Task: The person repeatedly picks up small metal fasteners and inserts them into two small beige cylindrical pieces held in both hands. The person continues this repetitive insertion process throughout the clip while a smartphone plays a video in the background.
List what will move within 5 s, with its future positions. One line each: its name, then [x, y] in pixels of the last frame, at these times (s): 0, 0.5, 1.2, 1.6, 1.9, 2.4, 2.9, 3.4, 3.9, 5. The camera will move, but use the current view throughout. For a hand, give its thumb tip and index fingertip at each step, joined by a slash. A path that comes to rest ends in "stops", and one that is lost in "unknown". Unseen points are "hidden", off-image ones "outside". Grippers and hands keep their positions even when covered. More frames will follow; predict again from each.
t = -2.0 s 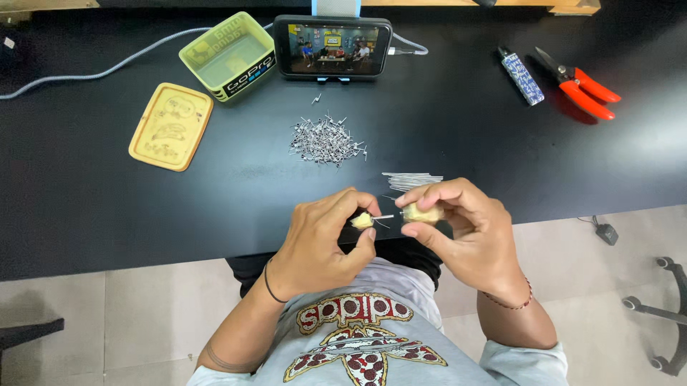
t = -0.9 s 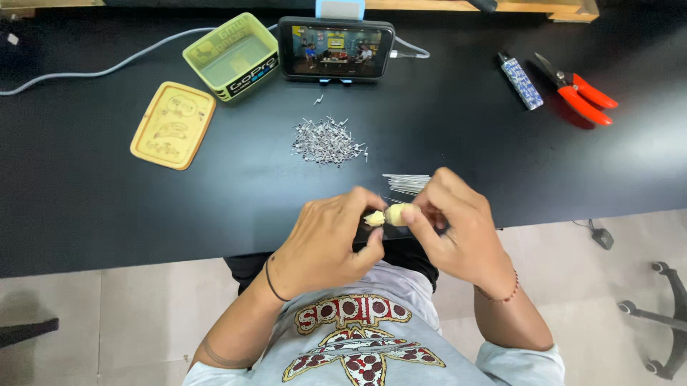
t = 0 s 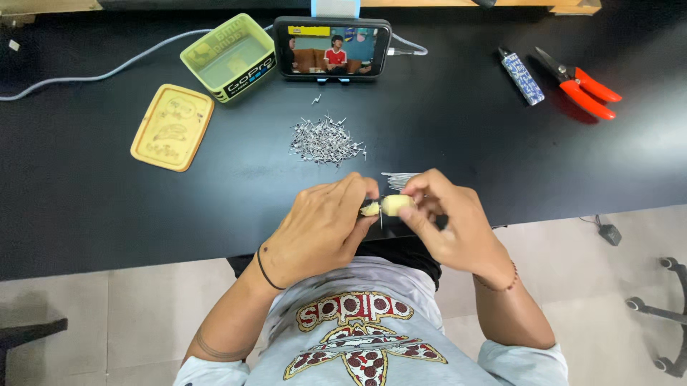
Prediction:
black-handled pin tool with beige tip: [369, 210] [372, 207] [339, 173] [321, 155] [317, 174] [353, 224] [371, 251] [365, 223] [366, 217] [374, 216]
wooden-handled tool with thick beige tip: [398, 205] [400, 202] hidden hidden hidden [460, 227] [445, 222] [431, 217] [416, 211] [404, 212]
thin metal wire: hidden hidden [405, 200] [392, 215] [395, 219] [408, 210] [390, 245] [385, 224] [385, 220] [386, 211]
left hand: [373, 215]/[377, 197] [376, 209]/[376, 198] [311, 174]/[321, 147] [322, 169]/[318, 145] [329, 180]/[317, 159] [365, 237]/[371, 212] [378, 257]/[384, 245] [377, 229]/[385, 216] [380, 227]/[382, 212] [374, 224]/[384, 205]
right hand: [403, 209]/[407, 198] [407, 202]/[408, 198] [432, 200]/[411, 193] [404, 240]/[406, 228] [410, 228]/[412, 228] [422, 215]/[416, 216] [406, 230]/[397, 241] [396, 241]/[387, 238] [413, 226]/[418, 201] [406, 207]/[405, 211]

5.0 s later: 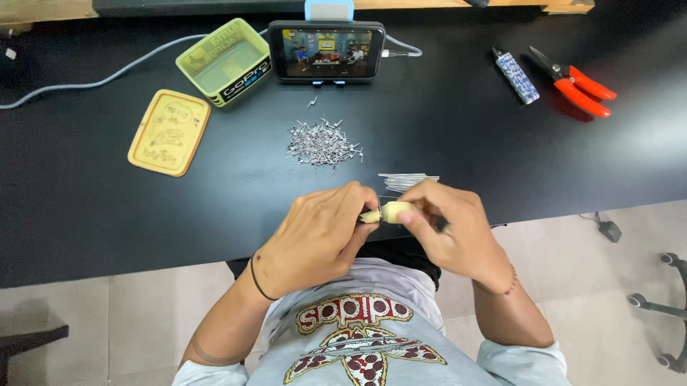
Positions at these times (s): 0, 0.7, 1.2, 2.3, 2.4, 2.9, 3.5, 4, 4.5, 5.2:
black-handled pin tool with beige tip: [369, 217] [372, 211] [366, 208] [343, 225] [355, 239] [371, 252] [358, 219] [363, 216] [369, 219] [376, 218]
wooden-handled tool with thick beige tip: [398, 212] [394, 206] [392, 204] [440, 227] hidden hidden hidden [409, 208] [399, 215] [400, 213]
thin metal wire: hidden hidden hidden [402, 218] [398, 224] [388, 248] [377, 220] [382, 216] [381, 239] [384, 222]
left hand: [369, 225]/[378, 205] [368, 216]/[385, 200] [365, 216]/[363, 203] [357, 239]/[353, 210] [363, 252]/[366, 229] [378, 258]/[383, 246] [368, 225]/[378, 212] [372, 227]/[379, 211] [377, 229]/[379, 211] [370, 223]/[393, 203]
right hand: [400, 207]/[400, 211] [404, 196]/[397, 185] [397, 199]/[395, 195] [416, 221]/[414, 221] [416, 225]/[408, 224] [405, 227]/[395, 242] [396, 242]/[382, 226] [413, 221]/[411, 197] [399, 222]/[406, 210] [409, 185]/[407, 225]

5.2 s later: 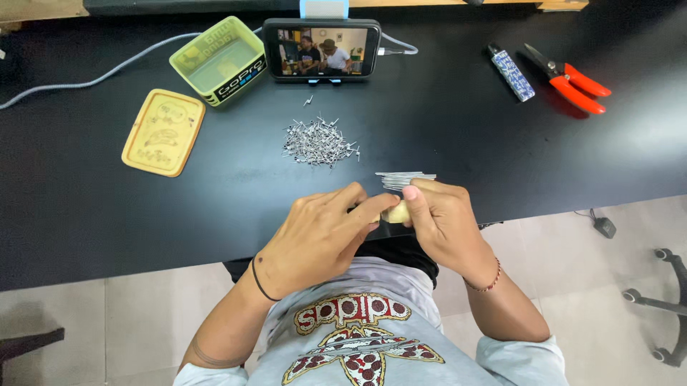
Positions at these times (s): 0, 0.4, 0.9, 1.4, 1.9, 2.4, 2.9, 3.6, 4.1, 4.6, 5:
black-handled pin tool with beige tip: [375, 219] [374, 215] [374, 212] [344, 193] [315, 175] [303, 185] [340, 222] [369, 253] [356, 222] [364, 219] [371, 221]
wooden-handled tool with thick beige tip: [398, 213] [400, 212] [399, 207] hidden hidden hidden [457, 223] [430, 214] [410, 207] [397, 214] [400, 216]
thin metal wire: [383, 223] [385, 214] [384, 208] hidden hidden hidden hidden hidden hidden hidden hidden
thin metal wire: hidden hidden hidden hidden [396, 206] [385, 225] [403, 207] [385, 250] [378, 226] [382, 224] [382, 231]
left hand: [369, 224]/[392, 204] [374, 222]/[382, 208] [375, 208]/[367, 211] [324, 193]/[297, 133] [343, 194]/[312, 162] [330, 197]/[304, 173] [350, 234]/[350, 211] [374, 259]/[382, 247] [371, 230]/[372, 217] [378, 227]/[378, 216] [375, 233]/[377, 211]
right hand: [407, 186]/[405, 225] [410, 187]/[414, 224] [408, 183]/[408, 222] [421, 193]/[412, 186] [404, 224]/[413, 202] [401, 230]/[403, 230] [422, 206]/[411, 207] [404, 234]/[393, 243] [416, 220]/[414, 216] [401, 224]/[405, 197] [402, 217]/[405, 210]

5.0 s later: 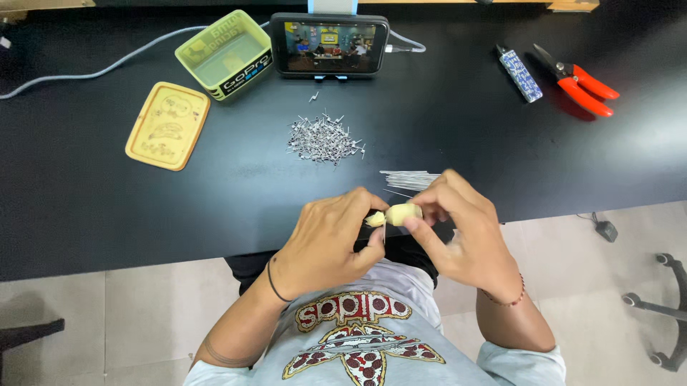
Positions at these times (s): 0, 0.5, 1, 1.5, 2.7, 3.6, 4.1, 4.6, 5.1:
black-handled pin tool with beige tip: [375, 220] [371, 216] [376, 212] [377, 207] [314, 156] [368, 250] [367, 243] [359, 214] [369, 215]
wooden-handled tool with thick beige tip: [404, 214] [399, 212] [401, 209] [403, 204] hidden hidden hidden [418, 203] [398, 212]
thin metal wire: [385, 229] [382, 220] [387, 211] [389, 203] hidden hidden hidden hidden hidden
thin metal wire: [398, 193] [398, 193] [398, 193] hidden [400, 220] [395, 239] [390, 239] [386, 219] [384, 220]
left hand: [379, 231]/[381, 209] [373, 223]/[382, 206] [377, 219]/[385, 204] [378, 208]/[375, 204] [326, 162]/[308, 138] [374, 255]/[381, 245] [371, 249]/[379, 236] [369, 224]/[378, 208] [379, 224]/[383, 209]
right hand: [406, 216]/[409, 209] [406, 214]/[406, 205] [408, 195]/[416, 218] [412, 185]/[415, 223] [407, 226]/[406, 228] [406, 226]/[391, 238] [405, 226]/[389, 231] [422, 214]/[415, 206] [404, 219]/[403, 204]

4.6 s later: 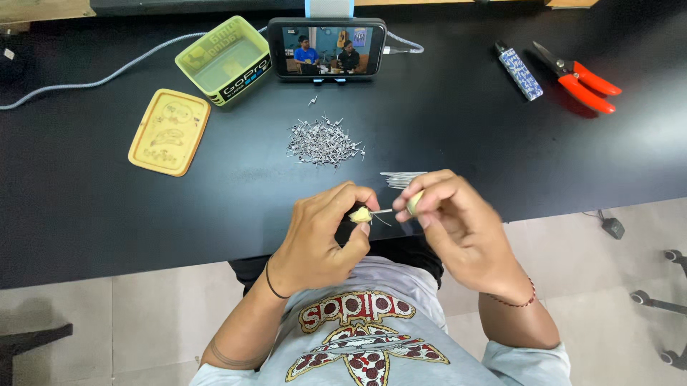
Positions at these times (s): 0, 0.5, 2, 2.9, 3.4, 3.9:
black-handled pin tool with beige tip: [359, 216] [368, 216] hidden [333, 165] [328, 174] [324, 199]
wooden-handled tool with thick beige tip: [416, 204] [397, 213] [402, 208] [449, 192] hidden hidden
left hand: [368, 226]/[377, 210] [379, 226]/[383, 211] [372, 218]/[396, 202] [348, 192]/[328, 151] [354, 197]/[331, 159] [345, 205]/[328, 182]
right hand: [421, 215]/[414, 207] [403, 220]/[402, 205] [415, 182]/[413, 220] [434, 183]/[415, 174] [427, 191]/[424, 191] [430, 185]/[430, 186]

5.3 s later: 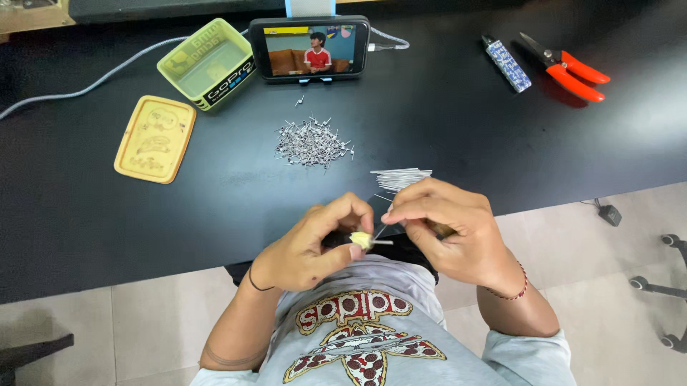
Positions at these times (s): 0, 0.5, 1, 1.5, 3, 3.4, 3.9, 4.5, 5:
black-handled pin tool with beige tip: [357, 239] [349, 201] [366, 192] [363, 226] [347, 216] [353, 214] [364, 220] [372, 215] [374, 212]
wooden-handled tool with thick beige tip: [441, 228] [442, 200] [466, 194] [464, 202] [400, 200] [393, 205] [391, 215] [393, 208] [395, 205]
thin metal wire: [379, 233] [388, 192] [404, 173] [401, 199] [369, 218] [371, 216] [373, 204] [373, 192] hidden
left hand: [363, 248]/[368, 233] [381, 197]/[379, 190] [383, 186]/[385, 182] [371, 235]/[377, 214] [362, 225]/[365, 209] [365, 223]/[368, 208] [366, 231]/[368, 207] [367, 219]/[387, 202] [367, 218]/[387, 199]
right hand: [403, 212]/[387, 220] [409, 185]/[399, 187] [435, 171]/[423, 175] [424, 190]/[420, 190] [404, 215]/[397, 208] [396, 217]/[395, 191] [394, 206]/[405, 218] [403, 183]/[404, 220] [406, 181]/[406, 211]

